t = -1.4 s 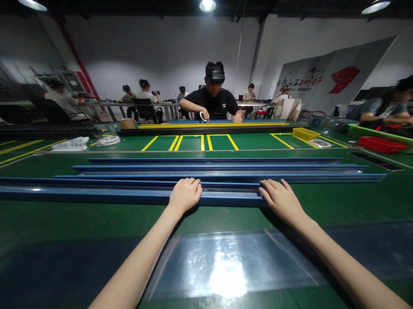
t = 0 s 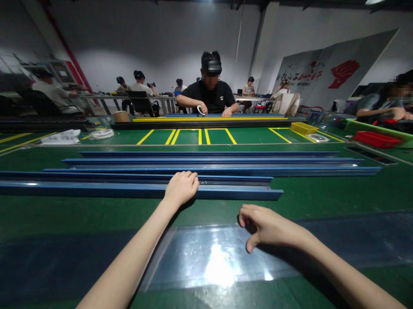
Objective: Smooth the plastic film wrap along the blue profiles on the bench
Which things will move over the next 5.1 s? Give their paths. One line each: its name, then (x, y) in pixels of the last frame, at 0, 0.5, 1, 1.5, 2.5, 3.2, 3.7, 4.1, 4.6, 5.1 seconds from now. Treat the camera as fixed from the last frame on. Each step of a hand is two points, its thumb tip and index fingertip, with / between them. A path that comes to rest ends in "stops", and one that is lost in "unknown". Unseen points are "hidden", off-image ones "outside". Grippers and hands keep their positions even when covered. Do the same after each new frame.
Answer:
clear plastic film strip: (210, 256) (210, 255) (213, 246) (208, 220) (191, 183) (186, 181) (186, 182) (185, 183) (181, 185) (178, 185)
left hand: (196, 178)/(197, 176) (196, 178)/(197, 176) (204, 176)/(207, 176) (207, 199)/(204, 195) (176, 172)/(176, 170) (161, 170)/(149, 166) (160, 167)/(156, 163) (233, 208)/(236, 192) (221, 198)/(224, 182) (230, 207)/(237, 191)
right hand: (245, 251)/(245, 229) (243, 250)/(248, 230) (243, 223)/(249, 220) (250, 194)/(254, 198) (266, 182)/(262, 176) (246, 202)/(246, 184) (244, 199)/(241, 179) (244, 200)/(241, 180) (262, 188)/(264, 173) (250, 196)/(257, 174)

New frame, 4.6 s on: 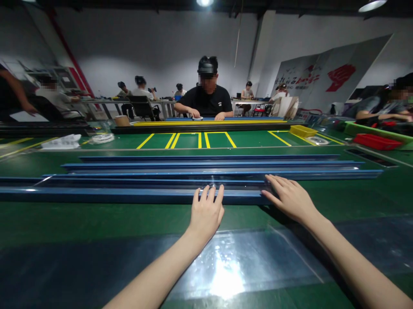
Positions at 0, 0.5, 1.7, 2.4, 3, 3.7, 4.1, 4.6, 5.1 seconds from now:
left hand: (221, 204)/(224, 187) (230, 212)/(237, 196) (220, 204)/(223, 191) (221, 206)/(223, 191) (226, 209)/(230, 192) (228, 211)/(232, 195) (229, 213)/(236, 197) (226, 208)/(231, 194) (227, 211)/(233, 195)
right hand: (262, 192)/(265, 177) (251, 201)/(257, 178) (254, 197)/(258, 182) (254, 197)/(257, 182) (252, 199)/(252, 180) (252, 200)/(252, 183) (247, 204)/(245, 185) (249, 201)/(249, 184) (251, 199)/(249, 185)

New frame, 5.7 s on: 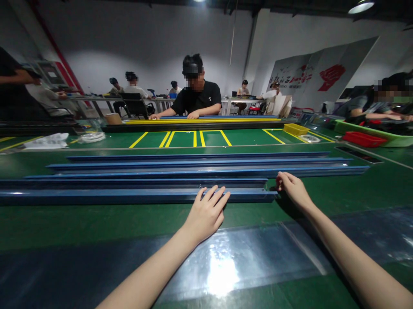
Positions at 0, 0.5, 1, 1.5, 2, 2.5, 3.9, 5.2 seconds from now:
long blue channel profile: (137, 195) (139, 195) (142, 194) (148, 193) stops
left hand: (222, 211)/(231, 195) (223, 211)/(231, 195) (223, 209)/(230, 195) (231, 199)/(230, 194) (230, 199)/(232, 190) (230, 198)/(233, 185) (230, 199)/(232, 188) (228, 196)/(231, 190)
right hand: (277, 173)/(276, 182) (269, 173)/(274, 188) (266, 181)/(270, 192) (265, 182)/(269, 193) (265, 181)/(271, 193) (265, 182)/(270, 192) (266, 181)/(273, 190) (267, 180)/(273, 189)

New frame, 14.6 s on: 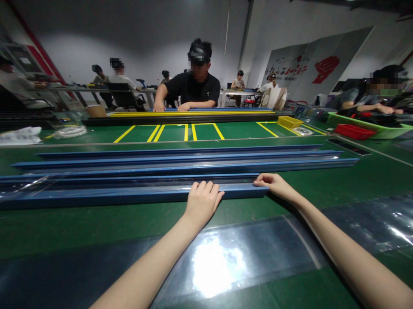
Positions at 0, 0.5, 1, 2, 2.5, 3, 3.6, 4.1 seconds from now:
left hand: (222, 192)/(216, 193) (222, 192)/(215, 193) (223, 192)/(216, 192) (223, 192)/(215, 194) (223, 193)/(216, 192) (222, 192)/(215, 192) (223, 193)/(218, 183) (223, 194)/(214, 191)
right hand: (254, 183)/(258, 186) (254, 182)/(258, 186) (254, 182)/(258, 186) (261, 176)/(264, 182) (238, 194)/(241, 192) (239, 191)/(241, 191) (263, 187)/(266, 189) (265, 190)/(271, 188)

